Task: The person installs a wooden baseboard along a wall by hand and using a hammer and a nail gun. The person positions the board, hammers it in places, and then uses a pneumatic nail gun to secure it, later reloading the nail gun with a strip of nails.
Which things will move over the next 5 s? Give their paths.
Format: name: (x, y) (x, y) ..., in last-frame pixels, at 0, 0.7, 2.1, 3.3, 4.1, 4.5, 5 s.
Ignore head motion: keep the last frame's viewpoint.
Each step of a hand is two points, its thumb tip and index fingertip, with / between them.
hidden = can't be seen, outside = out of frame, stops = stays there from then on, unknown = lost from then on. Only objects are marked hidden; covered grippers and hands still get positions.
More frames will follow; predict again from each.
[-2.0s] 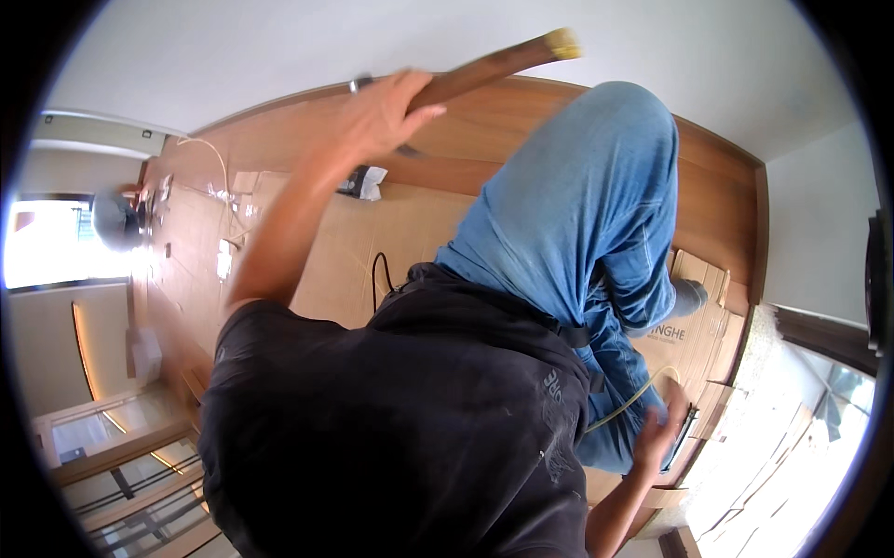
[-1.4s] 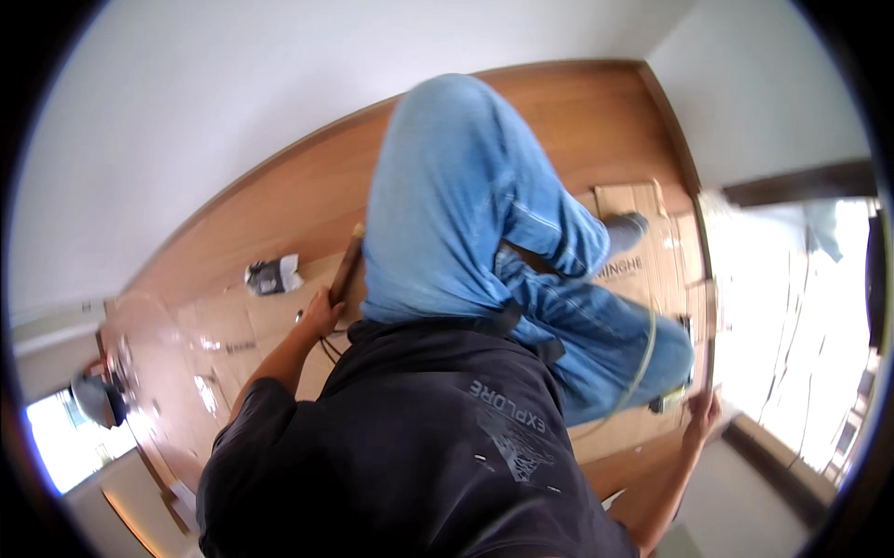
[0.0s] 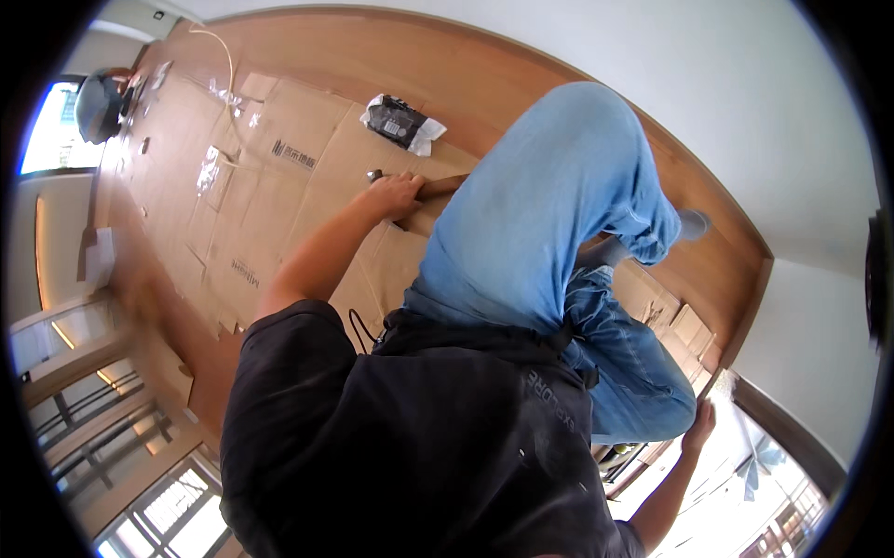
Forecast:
claw hammer with wooden handle: (426, 188) (401, 202) hidden (402, 174) stops
left hand: (418, 206)/(416, 187) (439, 119)/(454, 123) (784, 377)/(854, 353) (792, 149)/(808, 101) (465, 94)/(480, 74) (450, 93)/(472, 74) (460, 102)/(476, 75)
right hand: (710, 399)/(698, 408) (734, 346)/(734, 343) (633, 102)/(618, 100) (640, 208)/(636, 207) (627, 226)/(631, 240) (622, 224)/(624, 234) (628, 225)/(629, 233)

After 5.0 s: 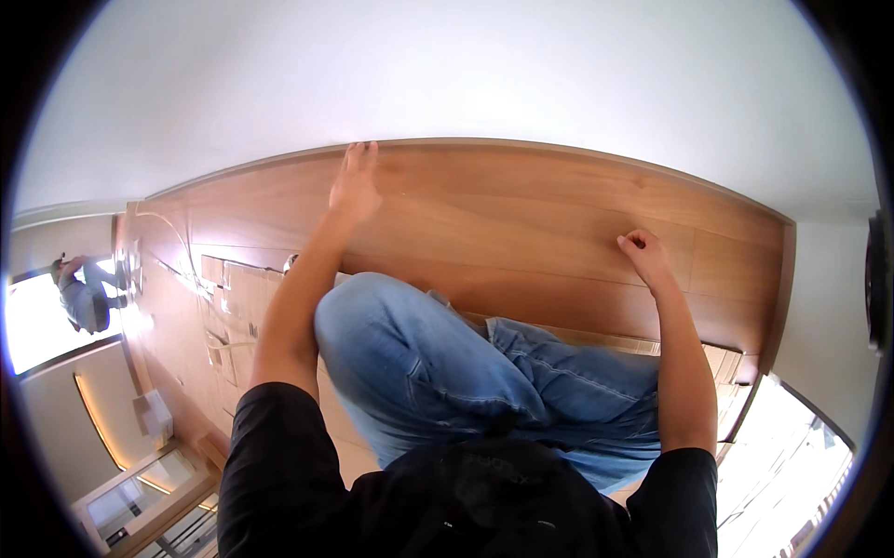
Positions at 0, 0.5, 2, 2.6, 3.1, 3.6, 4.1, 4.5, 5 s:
claw hammer with wooden handle: (314, 341) (314, 341) (355, 145) (316, 127) (433, 191) (617, 263) (615, 253) (618, 264) (618, 264)
left hand: (370, 185)/(372, 145) (326, 190)/(321, 161) (341, 168)/(334, 143) (346, 177)/(340, 145) (349, 181)/(339, 145) (339, 181)/(326, 146) (345, 174)/(338, 140) (336, 163)/(322, 135) (336, 168)/(330, 140)
right hand: (619, 239)/(625, 244) (638, 239)/(641, 234) (319, 137)/(339, 153) (292, 119)/(296, 129) (411, 196)/(396, 174) (601, 265)/(594, 246) (578, 258)/(582, 239) (702, 457)/(723, 450) (636, 510)/(665, 517)

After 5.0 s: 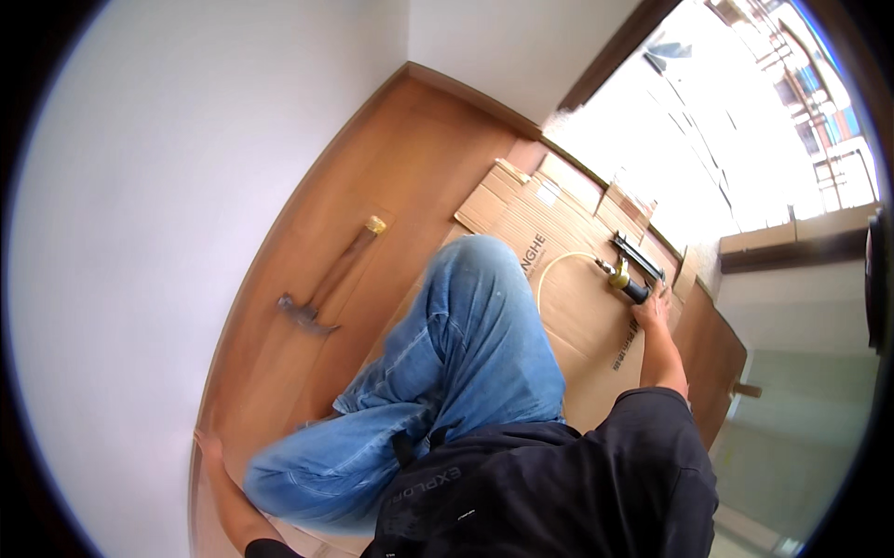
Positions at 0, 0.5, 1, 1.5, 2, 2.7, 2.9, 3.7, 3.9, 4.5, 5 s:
yellow-green pneumatic nail gun with hose: (633, 273) (650, 247) (230, 317) (267, 385) (247, 419) (247, 431) (243, 435) stops
left hand: (214, 436)/(195, 427) (208, 423)/(186, 411) (202, 406)/(183, 397) (245, 412)/(221, 413) (230, 448)/(207, 441) (244, 422)/(213, 416) (247, 426)/(216, 420) (245, 431)/(215, 425) (242, 428)/(212, 421) (244, 434)/(215, 426) (238, 425)/(211, 417)
right hand: (638, 311)/(660, 280) (640, 244)/(655, 221) (265, 321)/(256, 284) (283, 408)/(270, 383) (268, 445)/(251, 429) (248, 441)/(229, 423) stops

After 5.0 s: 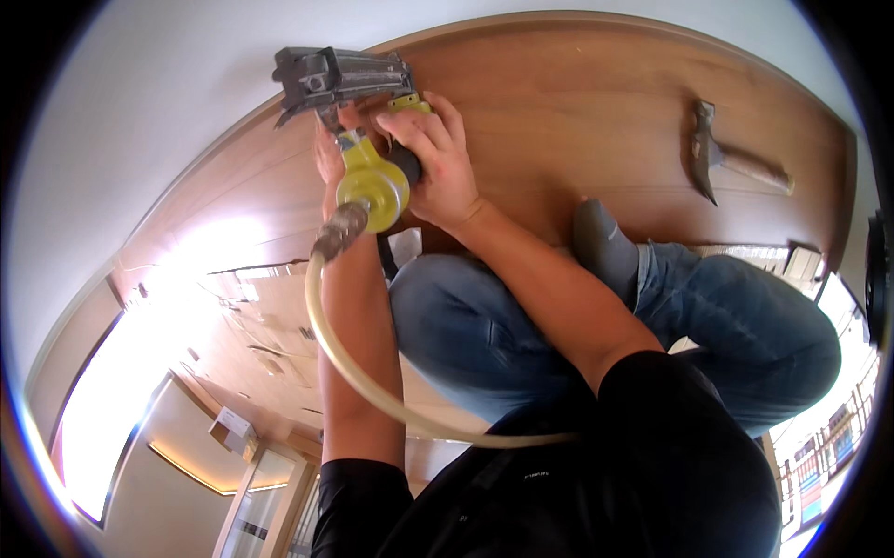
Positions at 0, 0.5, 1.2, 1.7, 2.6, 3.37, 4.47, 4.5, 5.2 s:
yellow-green pneumatic nail gun with hose: (363, 137) (600, 229) (694, 413) (697, 426) (656, 501) (653, 493) (678, 514) (679, 516) (758, 487)
small black and white plastic bag: (395, 252) (395, 252) (374, 255) (264, 331) (297, 346) stops
silver strip of nails: hidden hidden hidden hidden hidden hidden (699, 504) (685, 499) (354, 311)
left hand: (372, 125)/(336, 82) (368, 96)/(342, 50) (382, 235)/(361, 204) (295, 308)/(264, 307) (381, 339)/(374, 338) (374, 334)/(369, 323) (626, 496)/(677, 452) (656, 490)/(710, 444) (362, 321)/(351, 301)
right hand: (392, 160)/(382, 121) (567, 291)/(582, 228) (652, 402)/(663, 391) (649, 409)/(668, 396) (635, 483)/(629, 504) (688, 478)/(669, 507) (731, 520)/(718, 519) (732, 524)/(719, 520) (773, 509)/(778, 508)

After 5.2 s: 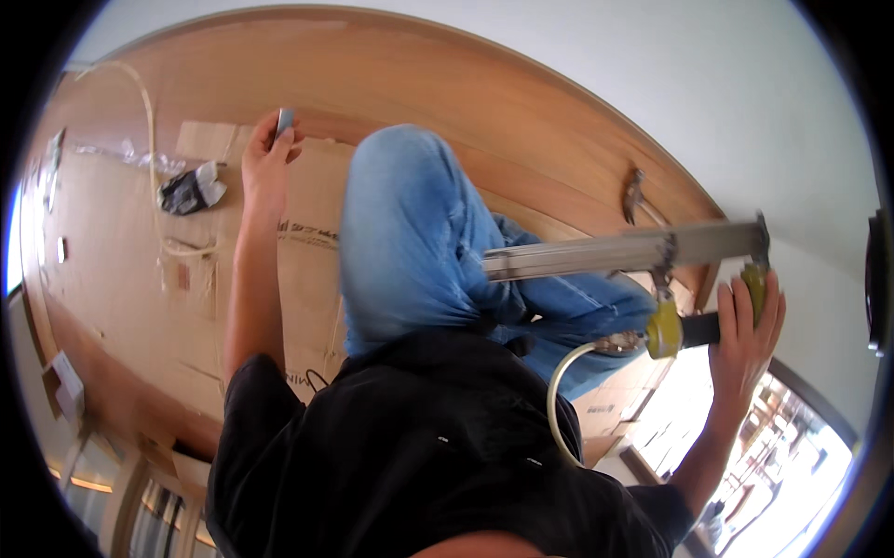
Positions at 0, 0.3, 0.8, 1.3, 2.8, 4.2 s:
yellow-green pneumatic nail gun with hose: (691, 290) (676, 270) (556, 119) stops
silver strip of nails: (285, 121) (249, 203) hidden hidden hidden hidden
left hand: (286, 130)/(286, 115) (254, 205)/(249, 189) (516, 77)/(502, 84) (519, 66)/(525, 88) stops
right hand: (727, 310)/(728, 283) (682, 265)/(693, 244) (519, 133)/(537, 110) (512, 128)/(532, 108) stops

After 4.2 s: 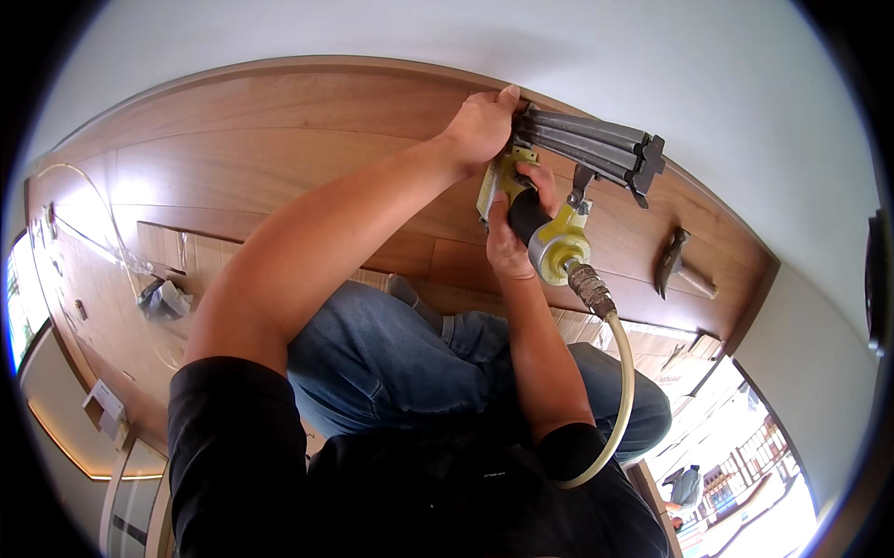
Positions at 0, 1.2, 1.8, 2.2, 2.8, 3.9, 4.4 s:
yellow-green pneumatic nail gun with hose: (559, 191) (558, 191) (607, 257) (598, 406) (557, 440) (590, 409) (578, 405)
silver strip of nails: hidden hidden hidden hidden (232, 268) (554, 415) hidden
left hand: (512, 87)/(529, 115) (512, 86)/(529, 114) (506, 89)/(527, 94) (229, 274)/(230, 261) (233, 282)/(228, 277) (547, 427)/(532, 421) (612, 363)/(606, 353)
right hand: (499, 196)/(528, 167) (499, 195)/(529, 166) (539, 269)/(574, 242) (552, 404)/(593, 382) (497, 432)/(519, 413) (611, 422)/(617, 409) (592, 417)/(595, 413)

